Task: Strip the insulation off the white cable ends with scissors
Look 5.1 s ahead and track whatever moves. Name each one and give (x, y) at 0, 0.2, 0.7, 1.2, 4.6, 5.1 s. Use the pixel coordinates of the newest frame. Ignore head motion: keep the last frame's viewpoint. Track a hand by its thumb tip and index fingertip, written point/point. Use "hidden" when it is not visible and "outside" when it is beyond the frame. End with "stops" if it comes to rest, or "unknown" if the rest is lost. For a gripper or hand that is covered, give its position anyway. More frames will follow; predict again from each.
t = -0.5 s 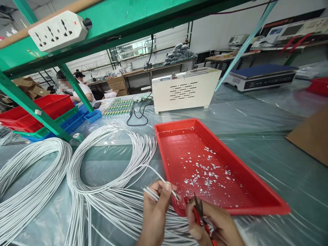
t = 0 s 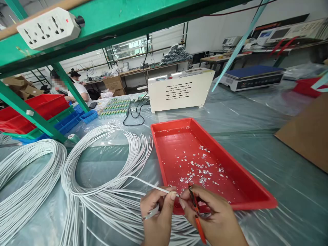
orange-handled scissors: (197, 213) (197, 212) (194, 208) (192, 216) hidden (185, 216)
small bunch of white cables: (164, 192) (165, 193) (166, 197) (165, 192) (155, 184) (155, 184)
left hand: (174, 191)/(178, 194) (175, 194)/(180, 194) (177, 198)/(182, 199) (174, 192)/(179, 197) (160, 181)/(166, 189) (162, 180)/(166, 194)
right hand: (180, 200)/(185, 206) (182, 199)/(185, 206) (185, 198)/(189, 209) (189, 212)/(184, 213) unknown

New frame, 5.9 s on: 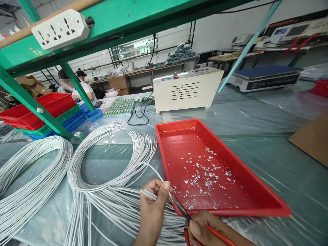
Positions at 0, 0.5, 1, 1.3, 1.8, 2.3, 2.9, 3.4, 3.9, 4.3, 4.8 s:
orange-handled scissors: hidden hidden (189, 220) (191, 221) (200, 208) (197, 210) (210, 188) (227, 197) (211, 223) (222, 206) (224, 200)
small bunch of white cables: (161, 184) (162, 185) (160, 182) (161, 182) (167, 190) (168, 193) (166, 186) (169, 186) (173, 191) (180, 203) (182, 202)
left hand: (168, 181)/(170, 194) (169, 181)/(171, 194) (167, 178)/(170, 194) (169, 180)/(173, 195) (178, 191)/(181, 203) (181, 194)/(183, 205) (173, 183)/(182, 187) (176, 185)/(184, 193) (183, 192)/(188, 212) (193, 204)/(197, 203) (195, 201)/(201, 199)

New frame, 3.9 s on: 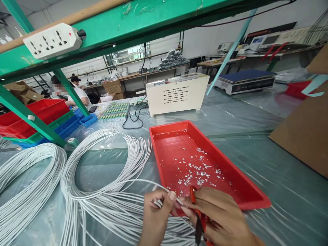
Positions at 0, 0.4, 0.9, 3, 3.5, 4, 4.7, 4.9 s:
orange-handled scissors: (198, 219) (209, 202) (209, 197) hidden hidden (185, 220) (193, 210) (192, 211)
small bunch of white cables: (165, 191) (171, 203) (173, 202) (153, 184) (152, 182) (151, 182) (161, 192) (161, 193)
left hand: (174, 192)/(179, 211) (184, 203)/(187, 202) (185, 200)/(191, 198) (158, 180)/(158, 191) (157, 179)/(157, 191) (156, 179)/(158, 190) (168, 192)/(168, 200) (169, 193)/(169, 200)
right hand: (190, 206)/(181, 208) (187, 198)/(197, 211) (188, 188)/(199, 206) unknown

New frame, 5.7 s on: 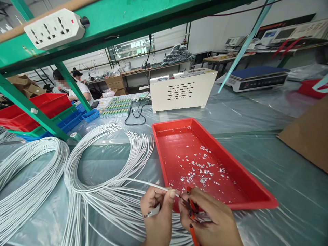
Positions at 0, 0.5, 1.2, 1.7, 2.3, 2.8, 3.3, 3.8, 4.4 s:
orange-handled scissors: (192, 214) (211, 186) (213, 236) (229, 235) (208, 188) (210, 184) (214, 185) (220, 195) (215, 194)
small bunch of white cables: (164, 190) (164, 186) (137, 207) (174, 182) (184, 190) (180, 185) (184, 182) (184, 180) (185, 182)
left hand: (172, 189)/(171, 198) (170, 183)/(174, 195) (147, 199)/(147, 210) (181, 188)/(176, 191) (188, 195)/(184, 196) (184, 192)/(186, 184) (185, 179)/(194, 180) (191, 178)/(192, 176) (193, 181)/(195, 180)
right hand: (185, 203)/(187, 213) (204, 183)/(202, 182) (222, 235)/outside (227, 234)/(240, 241) (188, 181)/(190, 181) (188, 180)/(191, 178) (192, 179)/(193, 177) (201, 180)/(203, 180) (201, 186)/(225, 200)

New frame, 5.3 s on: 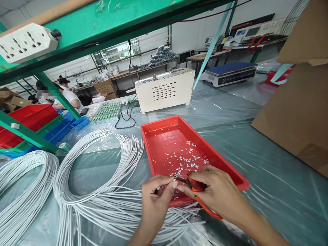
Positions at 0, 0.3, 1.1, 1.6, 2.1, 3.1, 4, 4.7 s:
orange-handled scissors: (195, 189) (194, 186) (200, 191) (193, 191) (186, 208) (183, 208) (187, 206) (185, 203)
small bunch of white cables: (169, 182) (168, 183) (169, 186) (166, 187) (159, 178) (150, 175) stops
left hand: (176, 183)/(179, 183) (173, 185)/(180, 183) (173, 184)/(178, 182) (175, 179)/(188, 201) (166, 177)/(168, 191) (155, 174)/(159, 181) (158, 177)/(165, 180) (155, 174)/(161, 177)
right hand: (180, 184)/(204, 195) (181, 182)/(201, 192) (178, 184)/(192, 192) (190, 181)/(184, 188) (182, 201)/(173, 202) (166, 215)/(189, 229) (171, 203)/(191, 226) (165, 201)/(185, 216)

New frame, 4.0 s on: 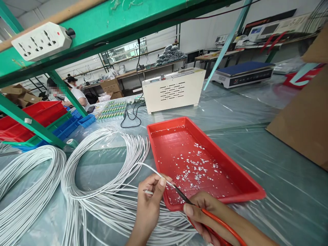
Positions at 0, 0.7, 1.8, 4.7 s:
orange-handled scissors: (197, 210) (195, 207) (198, 196) hidden
small bunch of white cables: (158, 176) (156, 175) (165, 180) (151, 176)
left hand: (167, 179)/(174, 182) (164, 175)/(169, 178) (176, 184)/(185, 192) (156, 171)/(157, 182)
right hand: (180, 206)/(200, 232) (173, 204)/(194, 220) (181, 192)/(195, 209) unknown

